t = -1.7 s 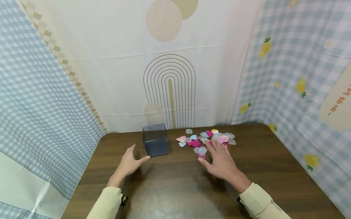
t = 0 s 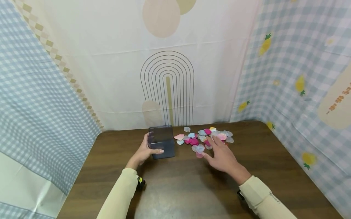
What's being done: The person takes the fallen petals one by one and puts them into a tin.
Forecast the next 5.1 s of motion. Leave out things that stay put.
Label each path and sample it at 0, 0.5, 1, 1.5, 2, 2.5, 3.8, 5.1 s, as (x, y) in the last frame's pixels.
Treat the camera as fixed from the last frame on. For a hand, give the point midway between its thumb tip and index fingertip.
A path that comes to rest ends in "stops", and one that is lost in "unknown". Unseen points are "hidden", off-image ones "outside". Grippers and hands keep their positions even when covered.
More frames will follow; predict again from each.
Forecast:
bunch of pale blue and mauve petals: (199, 150) (199, 150) (195, 149) (196, 151) (196, 150) (197, 148) (185, 134) (162, 140)
right hand: (207, 146) (203, 149) (196, 151) (197, 151) (196, 151) (199, 145) (187, 131) (165, 137)

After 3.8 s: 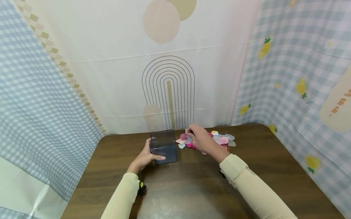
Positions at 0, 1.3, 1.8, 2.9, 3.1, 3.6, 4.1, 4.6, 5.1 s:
bunch of pale blue and mauve petals: (186, 137) (163, 143) (163, 149) (165, 156) stops
right hand: (188, 134) (167, 140) (165, 142) (167, 133) (182, 132) (211, 134) (208, 148) (206, 155) (206, 153)

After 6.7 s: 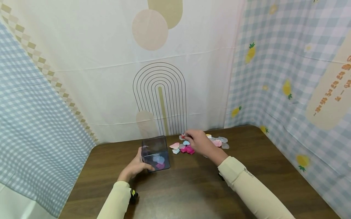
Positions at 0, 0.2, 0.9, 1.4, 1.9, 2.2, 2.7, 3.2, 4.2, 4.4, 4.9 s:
bunch of red and gray petals: (184, 136) (184, 136) (164, 139) (153, 145) (153, 147) (153, 148) (153, 152) (158, 158) stops
right hand: (186, 139) (186, 139) (167, 142) (156, 146) (155, 148) (155, 149) (155, 150) (154, 149) (188, 136) (195, 140) (194, 144)

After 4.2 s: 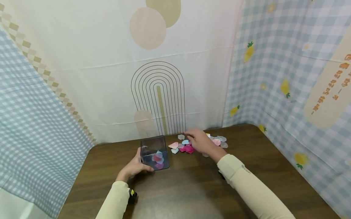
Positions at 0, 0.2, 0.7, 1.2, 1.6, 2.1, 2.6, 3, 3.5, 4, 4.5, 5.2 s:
bunch of light pink and blue petals: (174, 147) (174, 147) (174, 147) (174, 147) (172, 148) (172, 148) (173, 149) (172, 149) (175, 145) (174, 141) (164, 140) (153, 148)
right hand: (187, 136) (194, 139) (193, 144) (179, 149) (174, 149) (175, 150) (175, 150) (175, 150) (177, 144) (176, 140) (164, 139) (153, 147)

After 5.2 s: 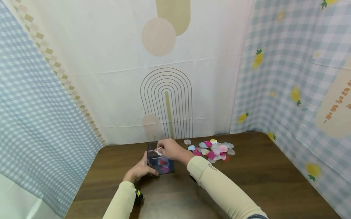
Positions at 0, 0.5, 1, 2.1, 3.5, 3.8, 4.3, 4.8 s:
bunch of light pink and blue petals: (159, 151) (158, 153) (158, 153) (157, 165) stops
bunch of magenta and pale petals: (196, 153) (196, 153) (196, 153) (196, 153) (196, 153) (196, 153) (196, 153) (188, 155)
right hand: (159, 151) (159, 152) (159, 152) (158, 152) (203, 135) (210, 141) (196, 154) (191, 156)

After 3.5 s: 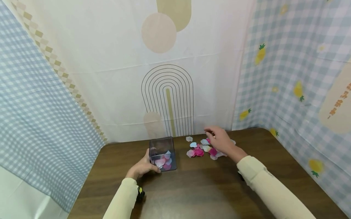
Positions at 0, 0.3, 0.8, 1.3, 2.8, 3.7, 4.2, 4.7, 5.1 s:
bunch of magenta and pale petals: (193, 153) (193, 153) (193, 153) (192, 153) (187, 136) (175, 140) (162, 145) (161, 148) (162, 149)
right hand: (205, 132) (213, 138) (198, 151) (194, 153) (189, 135) (176, 139) (163, 145) (163, 147) (163, 148)

